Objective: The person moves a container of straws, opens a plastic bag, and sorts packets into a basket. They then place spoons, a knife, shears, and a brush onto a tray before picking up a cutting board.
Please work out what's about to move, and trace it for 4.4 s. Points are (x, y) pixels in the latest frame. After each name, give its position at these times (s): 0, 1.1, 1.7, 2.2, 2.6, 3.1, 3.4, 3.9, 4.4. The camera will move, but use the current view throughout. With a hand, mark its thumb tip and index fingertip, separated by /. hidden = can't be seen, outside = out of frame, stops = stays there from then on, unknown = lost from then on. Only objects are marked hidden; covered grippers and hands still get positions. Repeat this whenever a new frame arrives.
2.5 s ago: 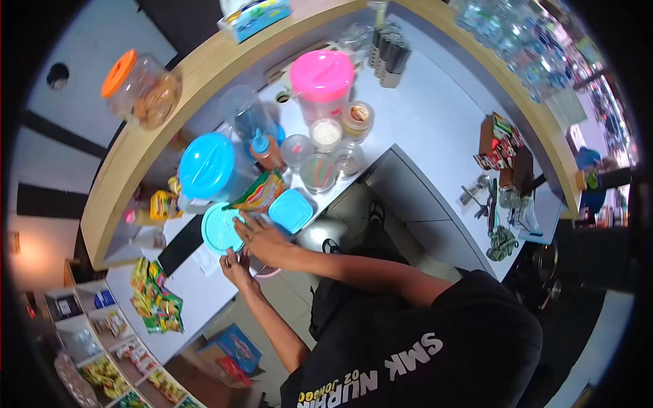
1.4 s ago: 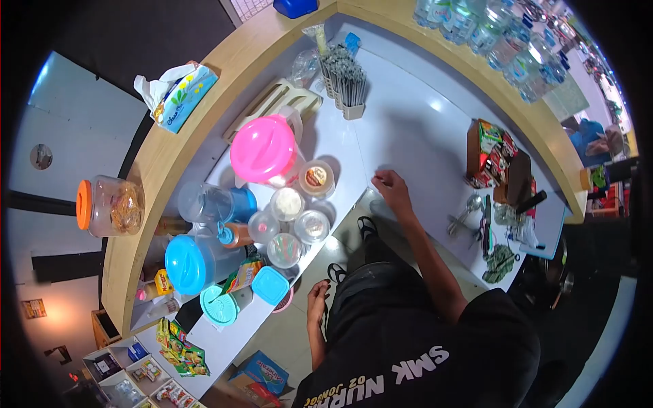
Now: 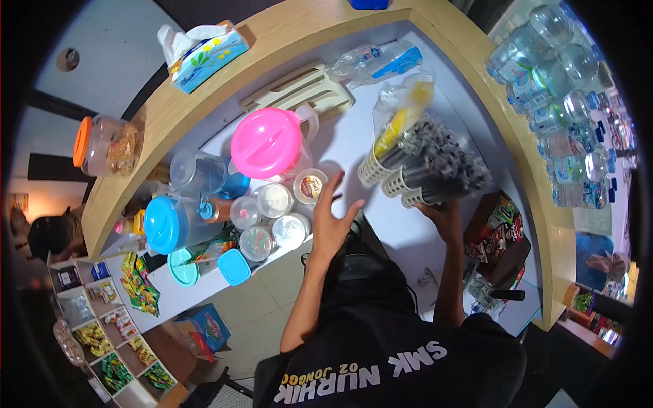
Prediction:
white three-cup holder of wrapped straws: (420, 165) (128, 305) (132, 278) (139, 257) stops
left hand: (364, 205)/(342, 175) (146, 318)/(134, 318) (144, 282)/(135, 283) (153, 260)/(144, 261) (168, 279)/(162, 275) (236, 322)/(239, 319) (234, 306)/(237, 301) (292, 291)/(294, 286) (341, 276)/(341, 271)
right hand: (416, 206)/(426, 189) (171, 305)/(160, 285) (154, 282)/(156, 257) (158, 254)/(166, 237) (155, 294)/(155, 295) (300, 306)/(292, 297) (358, 322)/(349, 313) (437, 313)/(430, 304) (434, 303)/(430, 301)

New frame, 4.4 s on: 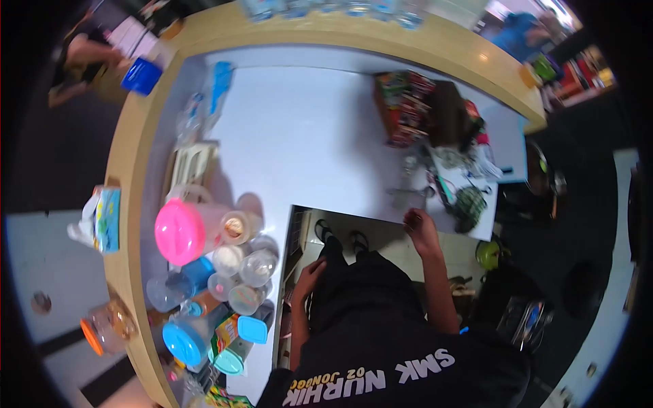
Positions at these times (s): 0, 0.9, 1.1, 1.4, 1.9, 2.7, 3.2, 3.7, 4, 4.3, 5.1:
sleeve of plastic cups with large blue label: (217, 90) (217, 90) (217, 90) (216, 86) (233, 121) (237, 338) outside (222, 390) (227, 390) (225, 388) (225, 383)
left hand: (325, 264)/(325, 260) (214, 160)/(223, 156) (226, 173)/(232, 170) (234, 175)/(240, 171) (254, 161)/(233, 153) (261, 354)/(225, 346) (240, 405)/outside (227, 385)/(222, 390) (232, 385)/(227, 390) (229, 384)/(225, 389) (281, 343)/(283, 343)
right hand: (415, 210)/(410, 211) (228, 118)/(231, 122) (210, 110)/(220, 111) (211, 107)/(218, 107) (249, 118)/(254, 115) (254, 375)/(213, 340) outside (227, 395)/(217, 398) (231, 394)/(221, 395) (229, 395)/(215, 392) (258, 291)/(271, 295)

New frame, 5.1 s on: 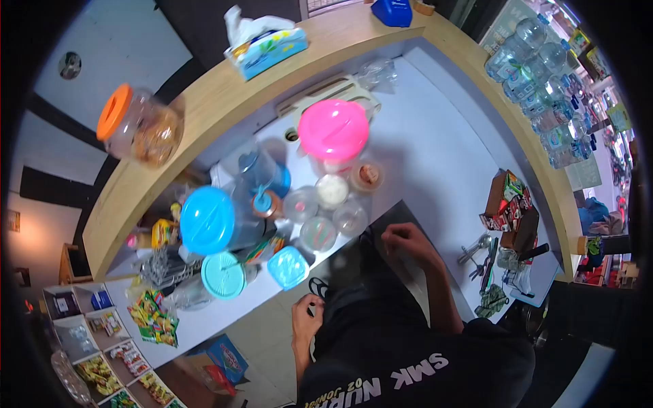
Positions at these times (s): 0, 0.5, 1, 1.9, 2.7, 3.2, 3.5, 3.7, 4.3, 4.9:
clear plastic bag of cups with small logo: (377, 74) (377, 74) (374, 69) (439, 118) (436, 151) (342, 214) (249, 320) (240, 331) (254, 302) (251, 297)
left hand: (319, 300)/(319, 301) (400, 229)/(399, 232) (391, 221)/(390, 225) (433, 166)/(413, 140) (432, 185)/(408, 162) (380, 269)/(337, 245) (285, 333)/(252, 321) (272, 328)/(247, 320) (272, 301)/(245, 293) (275, 293)/(251, 286)
right hand: (383, 236)/(388, 248) (407, 97)/(397, 102) (365, 72)/(364, 77) (456, 122)/(448, 119) (434, 192)/(434, 173) (380, 260)/(372, 226) (286, 324)/(274, 301) (272, 335)/(255, 315) (278, 325)/(269, 295) (277, 321)/(266, 288)

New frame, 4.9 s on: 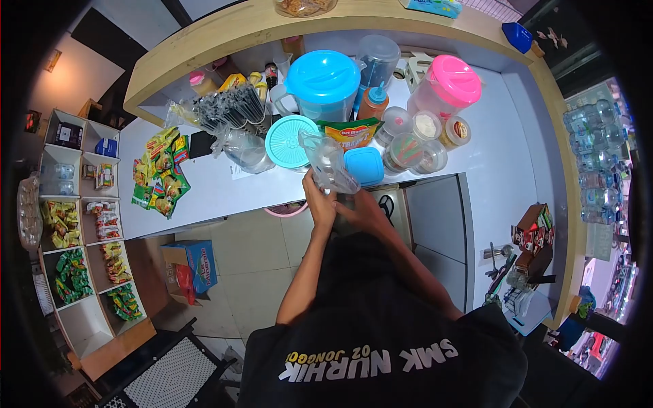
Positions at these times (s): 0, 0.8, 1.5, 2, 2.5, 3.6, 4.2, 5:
brown plastic basket: (534, 227) (534, 227) (534, 227) (534, 227) (533, 219) (519, 219) stops
strip of red and black coffee sachets: (534, 238) (534, 238) (534, 238) (534, 238) (534, 238) (506, 220) (501, 225) (486, 219)
left hand: (335, 187)/(314, 168) (320, 247)/(321, 247) (355, 235)/(352, 235) (397, 236)/(391, 233) (434, 225)/(430, 225) (525, 213)/(529, 211) (525, 217)/(524, 215) (522, 201)/(515, 209)
right hand: (337, 208)/(343, 169) (418, 223)/(418, 217) (496, 255)/(496, 254) (526, 251)/(535, 249) (519, 234)/(526, 228) (520, 233)/(531, 226) (541, 227)/(543, 229) (520, 232)/(530, 217)

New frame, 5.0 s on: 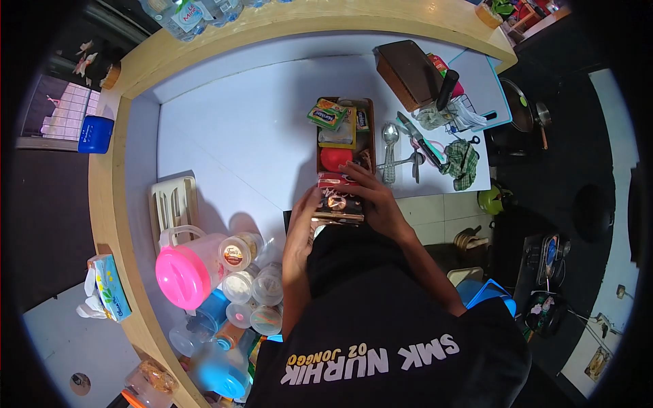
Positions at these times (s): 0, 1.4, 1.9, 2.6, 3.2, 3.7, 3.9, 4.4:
strip of red and black coffee sachets: (340, 198) (397, 163) (391, 158) (405, 157) (406, 166) (404, 168) stops
green and orange NutriSari packet: (328, 114) (335, 114) (335, 147) (344, 164) stops
yellow and white Good Day packet: (339, 130) (339, 130) (339, 130) (339, 130) (338, 115) (275, 161) (285, 171) (289, 169)
left hand: (315, 191)/(327, 187) (351, 126)/(330, 107) (349, 160)/(330, 141) (354, 174)/(340, 155) (350, 135)/(336, 118) (271, 168)/(276, 168) (280, 182)/(275, 182) (346, 164)/(329, 163)
right hand: (362, 199)/(340, 186) (409, 169)/(407, 162) (404, 162)/(403, 156) (414, 163)/(420, 155) (414, 171)/(417, 165) stops

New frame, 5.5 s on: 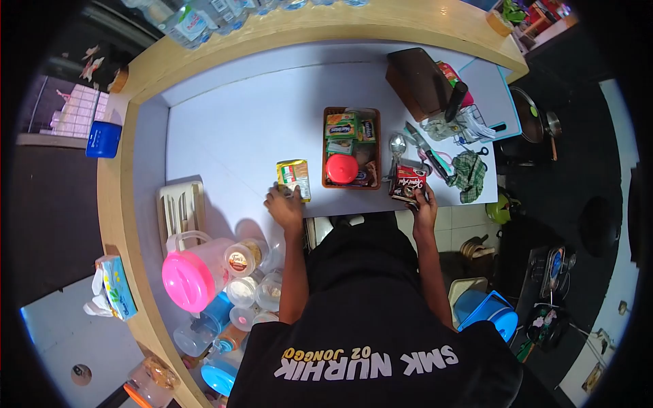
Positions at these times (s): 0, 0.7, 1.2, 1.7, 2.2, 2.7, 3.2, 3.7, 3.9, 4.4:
brown plastic basket: (351, 148) (351, 148) (351, 148) (351, 148) (351, 148) (351, 148) (351, 148) (348, 151) (348, 153) (338, 204)
strip of red and black coffee sachets: (409, 184) (415, 182) (411, 179) (367, 132) stops
yellow and white Good Day packet: (294, 180) (350, 128) (357, 127) (344, 127) stops
left hand: (298, 189)/(276, 185) (356, 146)/(348, 131) (360, 148)/(352, 125) (344, 149)/(339, 123) (348, 145)/(348, 121) (355, 145)/(351, 125) (345, 153)/(332, 127) (334, 184)/(329, 168) (333, 188)/(326, 171) (346, 248)/(335, 235)
right hand: (419, 189)/(421, 181) (425, 188)/(427, 179) (420, 185)/(423, 175) (374, 140)/(383, 127) (370, 142)/(375, 124) (365, 151)/(370, 129) (378, 158)/(391, 139) (377, 173)/(377, 155) (377, 173)/(373, 159) (377, 208)/(362, 192)

